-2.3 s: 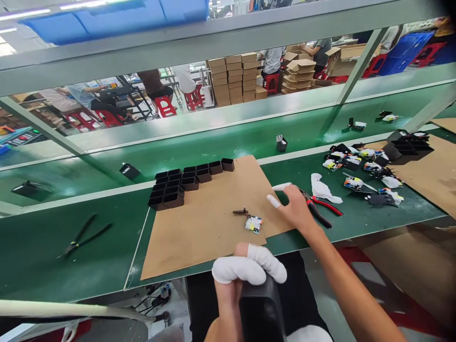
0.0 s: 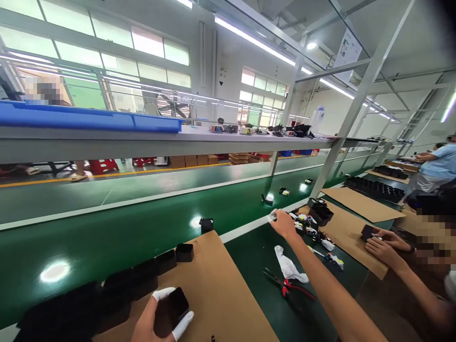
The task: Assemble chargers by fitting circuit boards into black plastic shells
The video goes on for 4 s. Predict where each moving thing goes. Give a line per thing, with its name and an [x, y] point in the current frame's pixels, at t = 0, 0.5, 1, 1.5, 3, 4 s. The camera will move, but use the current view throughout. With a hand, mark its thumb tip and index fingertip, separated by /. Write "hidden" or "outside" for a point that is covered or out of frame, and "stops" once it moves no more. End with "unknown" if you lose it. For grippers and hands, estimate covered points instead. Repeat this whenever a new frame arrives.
black plastic charger shell: hidden hidden hidden [174, 321] [184, 340] [180, 341]
circuit board with black plug cap: [269, 199] [262, 201] [241, 205] [213, 256] [177, 331] [175, 340]
right hand: [270, 218]/[273, 215] [261, 205]/[263, 200] [237, 203]/[238, 203] [203, 265]/[211, 252] outside/[191, 316] outside/[186, 320]

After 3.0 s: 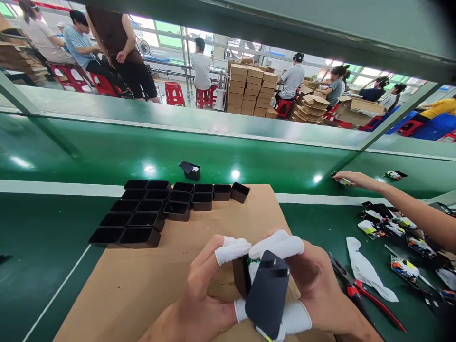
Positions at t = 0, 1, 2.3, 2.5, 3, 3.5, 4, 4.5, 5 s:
circuit board with black plug cap: [265, 294] [265, 319] hidden hidden hidden hidden hidden hidden hidden
left hand: [250, 279]/[252, 254] [254, 286]/[253, 262] outside outside unknown
right hand: outside/[261, 264] [256, 334]/[254, 265] unknown

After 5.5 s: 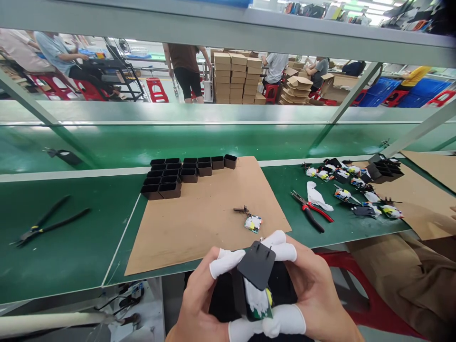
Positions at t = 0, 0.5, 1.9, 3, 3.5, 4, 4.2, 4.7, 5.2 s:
black plastic charger shell: [241, 293] [241, 293] [247, 298] [240, 259] [248, 292] [255, 296] [247, 284] [225, 280] [221, 269]
circuit board with black plug cap: [258, 294] [256, 290] [250, 296] [243, 274] [247, 276] [254, 281] [247, 269] [245, 267] [242, 255]
left hand: [259, 323]/[234, 259] [263, 324]/[243, 260] [257, 333]/[237, 270] [233, 263]/[224, 249] [245, 312]/[224, 263] [244, 311]/[229, 272] [242, 295]/[225, 261] [222, 279]/[234, 260] [226, 270]/[235, 259]
right hand: outside/[257, 269] [254, 328]/[254, 267] outside/[244, 263] [249, 265]/[246, 240] [260, 306]/[279, 284] [269, 296]/[279, 279] [259, 302]/[269, 266] [246, 255]/[246, 248] [238, 277]/[244, 241]

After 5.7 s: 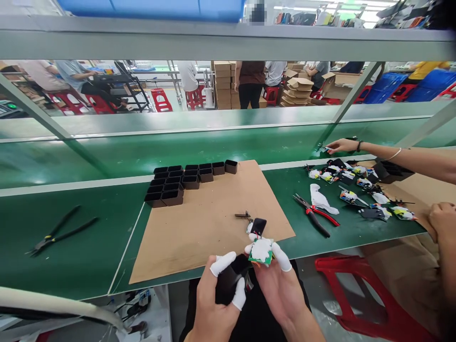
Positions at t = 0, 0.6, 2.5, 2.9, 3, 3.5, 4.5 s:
black plastic charger shell: [229, 280] [226, 278] [243, 301] [231, 312] [234, 314] [213, 262] [209, 232]
circuit board with black plug cap: [261, 251] [239, 256] [254, 265] [241, 272] [238, 269] [246, 234] [248, 229]
left hand: [235, 278]/[231, 256] [229, 264]/[224, 253] [242, 272]/[239, 260] [233, 269]/[253, 281] [232, 269]/[249, 276] [206, 239]/[211, 236] [209, 222]/[206, 221]
right hand: [272, 245]/[259, 245] [237, 268]/[239, 244] [259, 282]/[249, 253] [235, 291]/[244, 253] [229, 286]/[244, 255] [240, 241]/[249, 225] [246, 237]/[251, 219]

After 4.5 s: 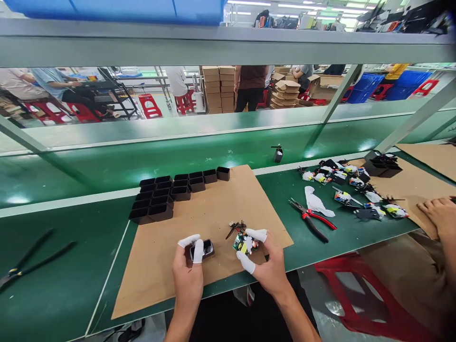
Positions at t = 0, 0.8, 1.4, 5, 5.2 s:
circuit board with black plug cap: [244, 243] [245, 250] [278, 225] [266, 216] [266, 216]
right hand: [243, 252]/[246, 232] [244, 260]/[247, 240] [289, 226]/[281, 222] [240, 255]/[253, 230] [241, 254]/[254, 230]

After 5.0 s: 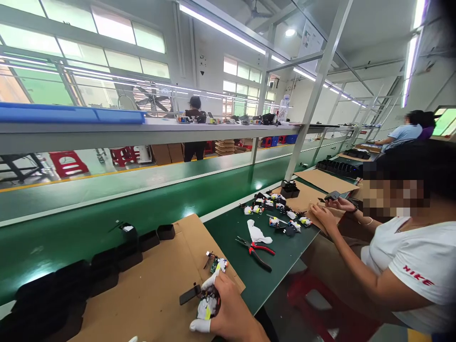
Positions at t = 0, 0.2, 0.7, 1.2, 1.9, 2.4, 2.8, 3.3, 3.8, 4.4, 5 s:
circuit board with black plug cap: [207, 306] [206, 310] [203, 315] [206, 309] [211, 300] outside outside outside outside outside outside
right hand: outside/[203, 297] outside/[203, 297] [195, 331]/[197, 301] unknown

